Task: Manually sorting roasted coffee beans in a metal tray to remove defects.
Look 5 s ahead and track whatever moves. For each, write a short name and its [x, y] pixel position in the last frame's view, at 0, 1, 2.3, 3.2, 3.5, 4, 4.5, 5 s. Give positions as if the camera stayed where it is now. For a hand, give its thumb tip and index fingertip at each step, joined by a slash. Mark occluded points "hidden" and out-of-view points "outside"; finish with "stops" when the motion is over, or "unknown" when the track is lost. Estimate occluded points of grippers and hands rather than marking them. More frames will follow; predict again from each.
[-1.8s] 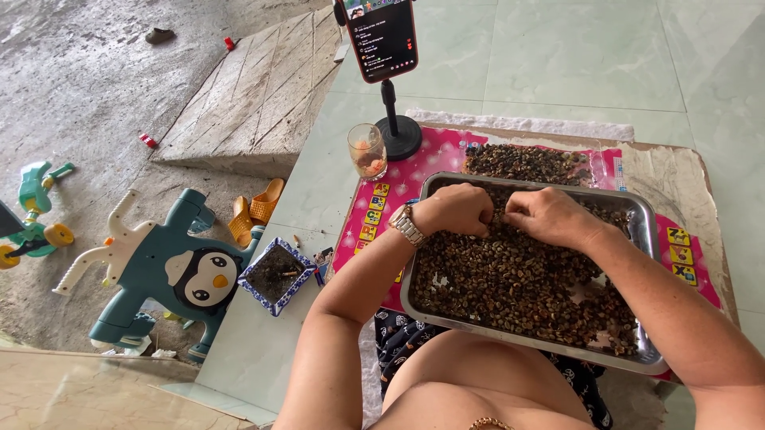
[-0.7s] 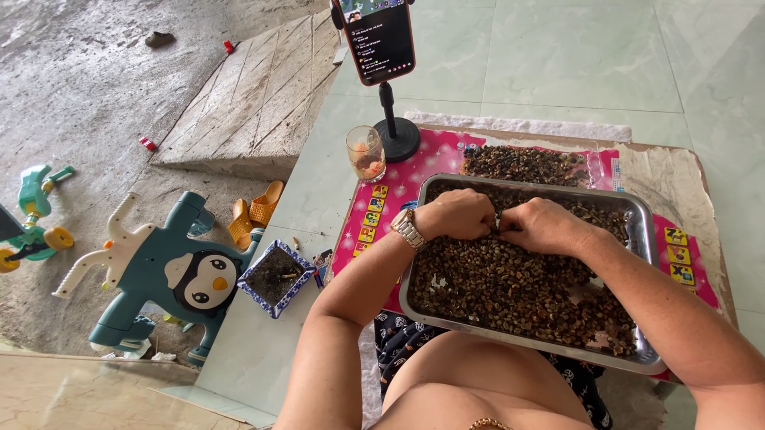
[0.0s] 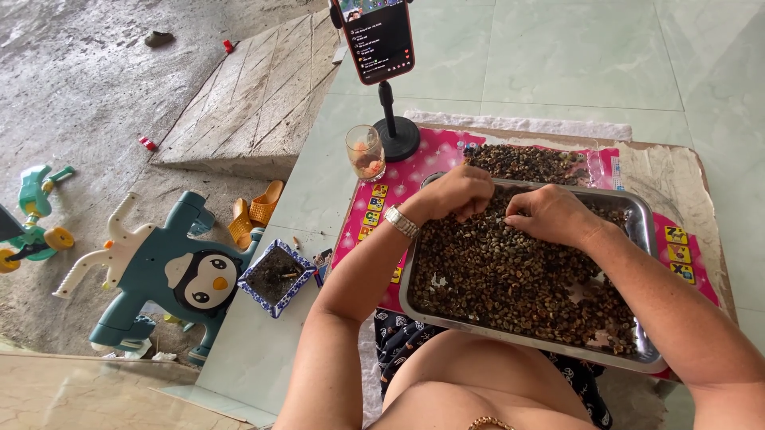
left hand: [488, 191]/[491, 196] [489, 236]/[483, 223] [484, 238]/[469, 238] [482, 242]/[466, 241] [481, 242]/[466, 241] [487, 237]/[478, 237] [494, 216]/[494, 215] [494, 183]/[493, 193]
right hand: [512, 221]/[514, 219] [505, 225]/[506, 214] [505, 227]/[513, 232] [503, 224]/[511, 225] [502, 239]/[508, 234] [502, 237]/[507, 229] [506, 206]/[512, 224] [517, 192]/[522, 208]

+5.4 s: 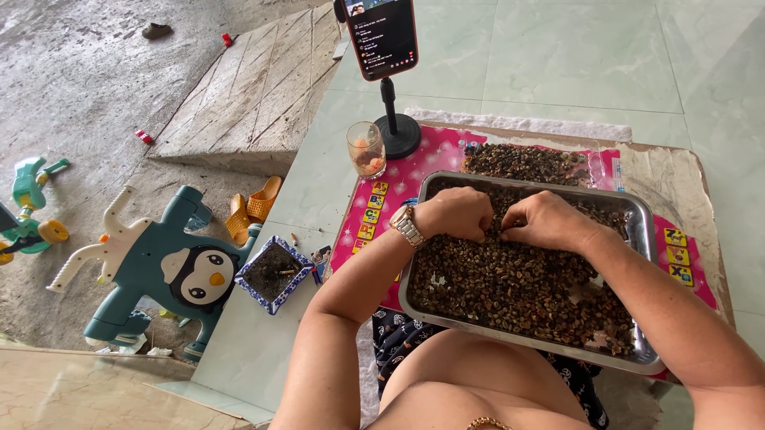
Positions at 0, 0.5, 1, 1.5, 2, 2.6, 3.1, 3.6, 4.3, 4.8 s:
left hand: [483, 239]/[479, 234] [484, 224]/[471, 224] [482, 227]/[472, 227] [485, 232]/[485, 227] [485, 235]/[471, 235] [499, 213]/[491, 214] [486, 236]/[470, 240] [499, 218]/[496, 215] [494, 214]/[488, 221] [490, 234]/[482, 228]
right hand: [503, 235]/[506, 234] [508, 236]/[509, 232] [503, 222]/[505, 227] [509, 203]/[506, 216] [503, 240]/[502, 242] [521, 186]/[520, 205] [511, 243]/[504, 243] [503, 234]/[511, 236] [505, 226]/[522, 236] [505, 240]/[509, 231]

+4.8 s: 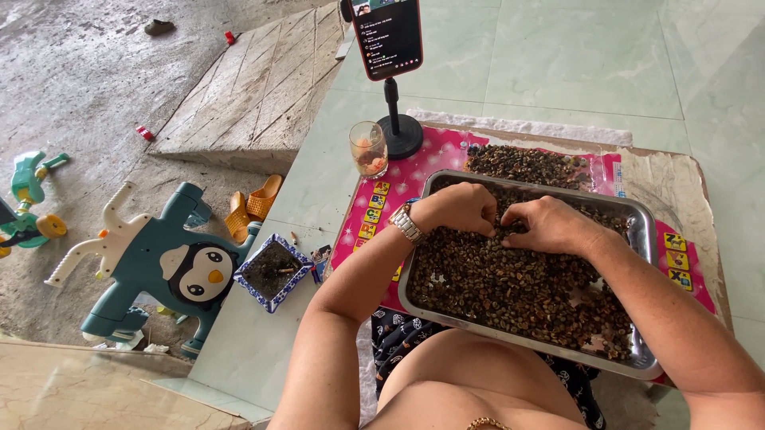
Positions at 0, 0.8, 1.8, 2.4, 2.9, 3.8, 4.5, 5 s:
right hand: [507, 241]/[512, 232] [507, 248]/[513, 249] [522, 191]/[525, 203] [517, 198]/[514, 215] [513, 202]/[514, 218] [515, 200]/[514, 213] [506, 244]/[509, 244] [507, 242]/[513, 244]

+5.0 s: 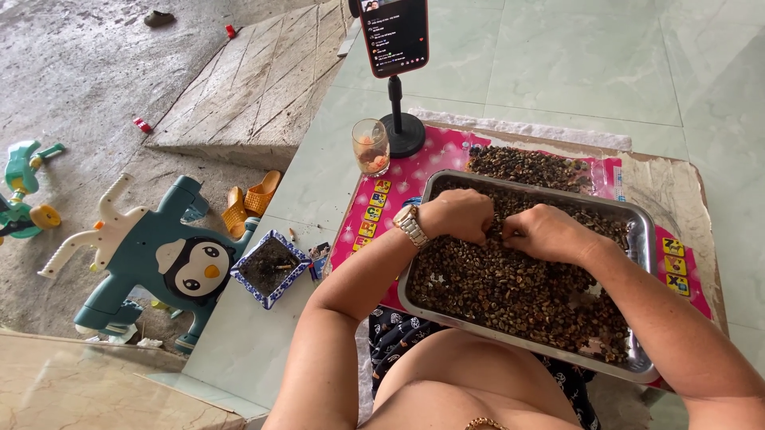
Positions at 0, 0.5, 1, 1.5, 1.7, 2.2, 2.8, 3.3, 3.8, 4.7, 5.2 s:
left hand: [481, 241]/[475, 237] [500, 225]/[496, 228] [492, 236]/[481, 236] [490, 222]/[492, 214] [494, 248]/[490, 242] [485, 231]/[470, 230] [525, 112]/[528, 123] [501, 231]/[504, 226] [483, 302]/[491, 300] [464, 322]/[446, 309] [522, 215]/[502, 194]
right hand: [507, 244]/[513, 245] [553, 188]/[544, 190] [506, 245]/[512, 237] [503, 232]/[506, 241] [540, 203]/[533, 209] [530, 179]/[523, 199] [555, 102]/[538, 115] [577, 403]/[578, 407] [533, 340]/[524, 319] [540, 326]/[532, 322] [534, 241]/[537, 229]

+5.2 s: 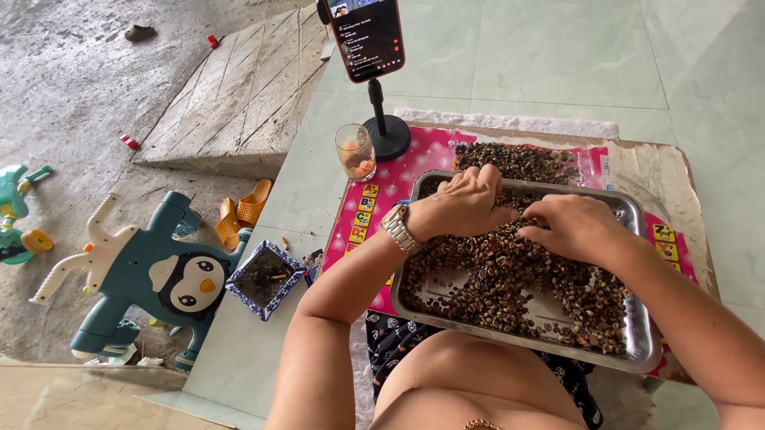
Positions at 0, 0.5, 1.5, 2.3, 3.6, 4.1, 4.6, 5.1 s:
left hand: [512, 210]/[491, 190] [487, 235]/[476, 234] [491, 200]/[489, 202] [495, 212]/[491, 212] [488, 214]/[487, 216] [496, 213]/[490, 217] [492, 219]/[486, 219] [496, 215]/[473, 214]
right hand: [526, 235]/[529, 222] [504, 221]/[503, 223] [503, 220]/[499, 215] [499, 235]/[503, 224] [515, 214]/[508, 216] [522, 214]/[513, 218] [516, 215]/[508, 217] [511, 220]/[503, 224]

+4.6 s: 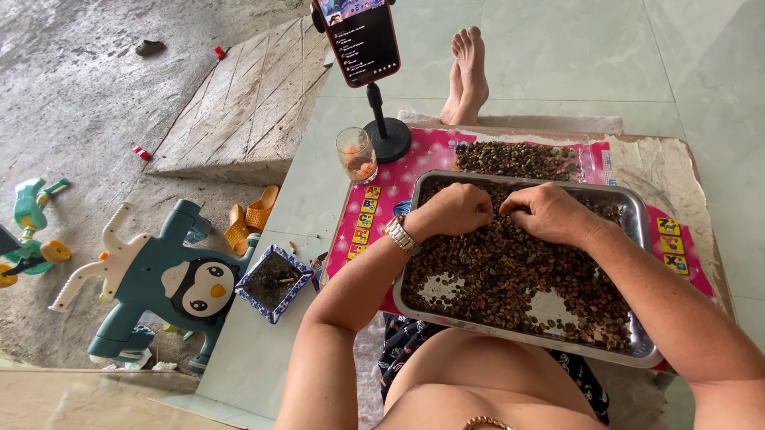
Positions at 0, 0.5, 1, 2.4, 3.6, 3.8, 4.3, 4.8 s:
left hand: [491, 219]/[486, 220] [495, 216]/[472, 215] [487, 224]/[479, 225] [494, 222]/[478, 224] [482, 242]/[478, 237] [485, 238]/[476, 238] [490, 220]/[488, 224] [485, 245]/[483, 242]
right hand: [516, 215]/[508, 217] [510, 220]/[503, 224] [500, 225]/[502, 226] [500, 220]/[515, 223] [505, 244]/[503, 236] [503, 246]/[506, 247] [500, 219]/[511, 228] [499, 234]/[502, 232]

